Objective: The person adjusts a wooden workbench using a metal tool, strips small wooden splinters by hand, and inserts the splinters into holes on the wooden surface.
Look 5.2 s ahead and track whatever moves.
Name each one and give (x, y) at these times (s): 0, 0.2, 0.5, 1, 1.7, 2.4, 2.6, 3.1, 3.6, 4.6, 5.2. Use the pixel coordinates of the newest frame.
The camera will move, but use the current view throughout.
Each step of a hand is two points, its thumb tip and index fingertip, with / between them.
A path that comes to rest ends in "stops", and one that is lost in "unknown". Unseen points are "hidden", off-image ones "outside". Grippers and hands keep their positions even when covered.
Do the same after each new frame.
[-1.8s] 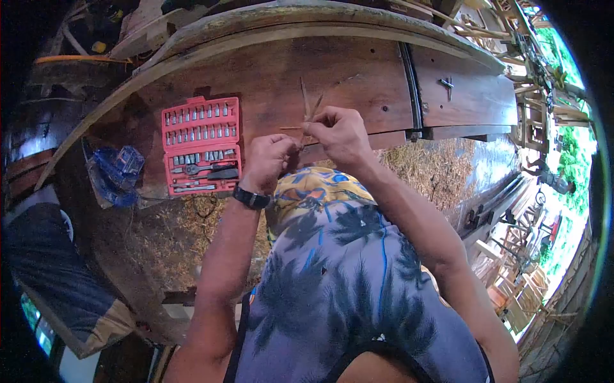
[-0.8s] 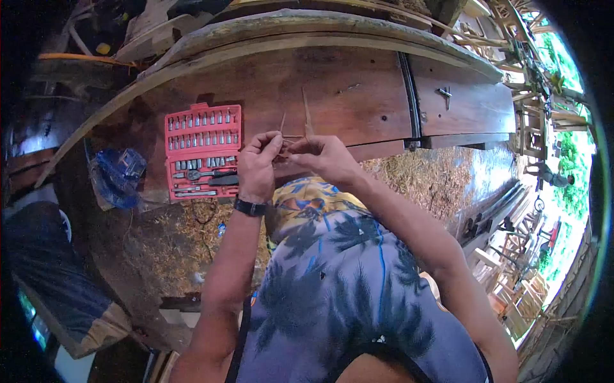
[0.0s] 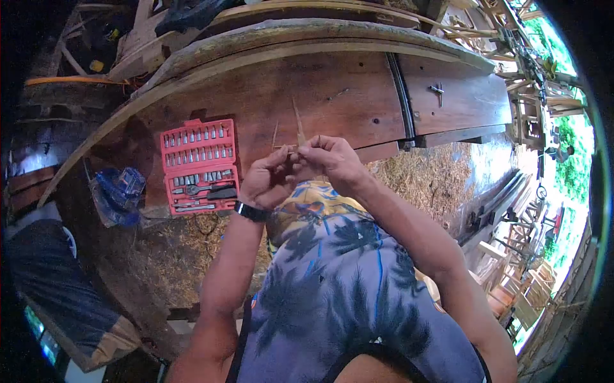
long thin wooden splinter: (294, 150) (297, 151) (295, 154) (293, 155) hidden hidden hidden hidden hidden hidden (339, 115)
left hand: (280, 147)/(292, 149) (285, 152)/(295, 152) (286, 158)/(289, 158) (289, 155)/(287, 155) (269, 140)/(267, 139) (312, 149)/(310, 153) (291, 143)/(287, 141) (256, 92)/(237, 82) (259, 79)/(231, 78) (258, 79)/(233, 77) (266, 76)/(236, 73)
right hand: (302, 146)/(301, 153) (304, 148)/(306, 155) (304, 149)/(308, 153) (299, 152)/(307, 151) (310, 149)/(309, 145) (344, 155)/(350, 139) (374, 125)/(375, 122) (399, 68)/(395, 70) (378, 63)/(378, 59) (379, 64)/(374, 56) (347, 117)/(343, 109)

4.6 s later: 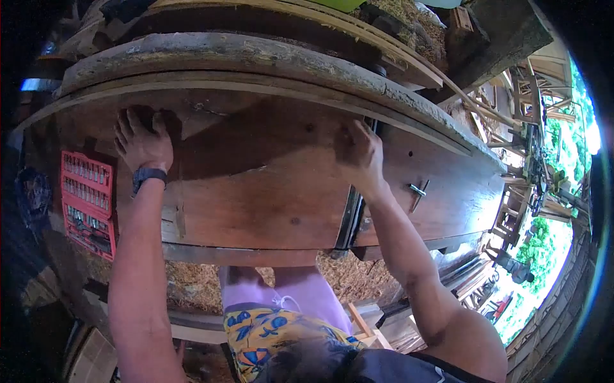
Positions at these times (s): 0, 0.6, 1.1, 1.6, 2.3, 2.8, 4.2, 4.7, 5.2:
long thin wooden splinter: hidden (237, 205) (262, 214) stops
short thin wooden splinter: hidden hidden hidden hidden (348, 130) (326, 129) (325, 132) (319, 130) (341, 128)
left hand: (156, 115)/(126, 107) (167, 112)/(133, 100) (157, 117)/(133, 105) (159, 117)/(140, 106) (157, 120)/(136, 101) stops
right hand: (339, 139)/(338, 122) (247, 212)/(244, 200) (156, 215)/(151, 207) (180, 200)/(173, 184) (325, 135)/(333, 128) (327, 134)/(331, 128) (325, 146)/(332, 131) (313, 148)/(320, 128) (329, 134)/(333, 131)

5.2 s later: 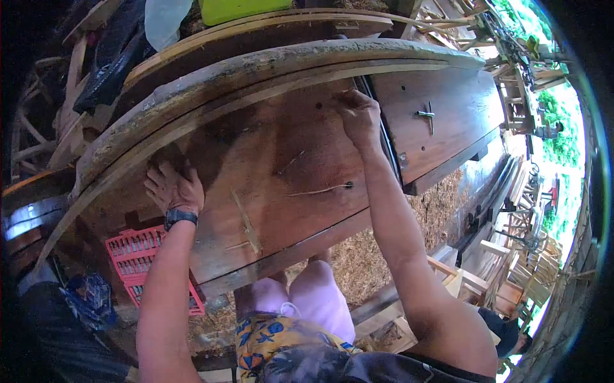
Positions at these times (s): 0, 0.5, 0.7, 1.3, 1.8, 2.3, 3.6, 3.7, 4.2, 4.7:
short thin wooden splinter: (341, 93) hidden hidden hidden hidden hidden (326, 124) (324, 122) hidden hidden
right hand: (335, 102)/(337, 99) (330, 101)/(332, 98) (329, 103)/(330, 99) (325, 103)/(329, 98) (320, 102)/(325, 94) (323, 105)/(323, 101) (329, 120)/(324, 109) (330, 116)/(323, 106) (332, 105)/(327, 102) (326, 107)/(325, 100)

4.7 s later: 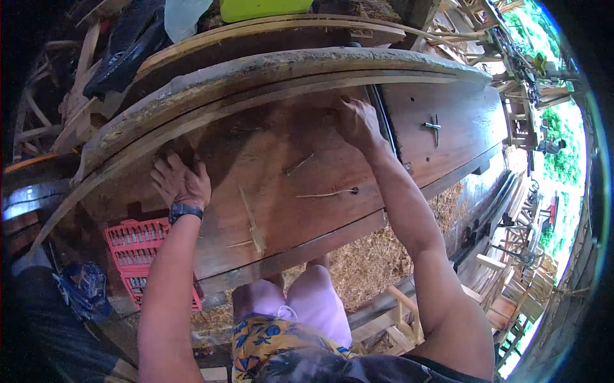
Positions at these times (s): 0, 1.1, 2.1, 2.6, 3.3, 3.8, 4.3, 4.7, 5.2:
right hand: (338, 113)/(337, 106) (344, 105)/(347, 103) (338, 110)/(338, 105) (335, 112)/(336, 106) (340, 108)/(340, 104) (332, 112)/(335, 101) (338, 112)/(340, 103) (340, 108)/(346, 108) (348, 106)/(357, 111)

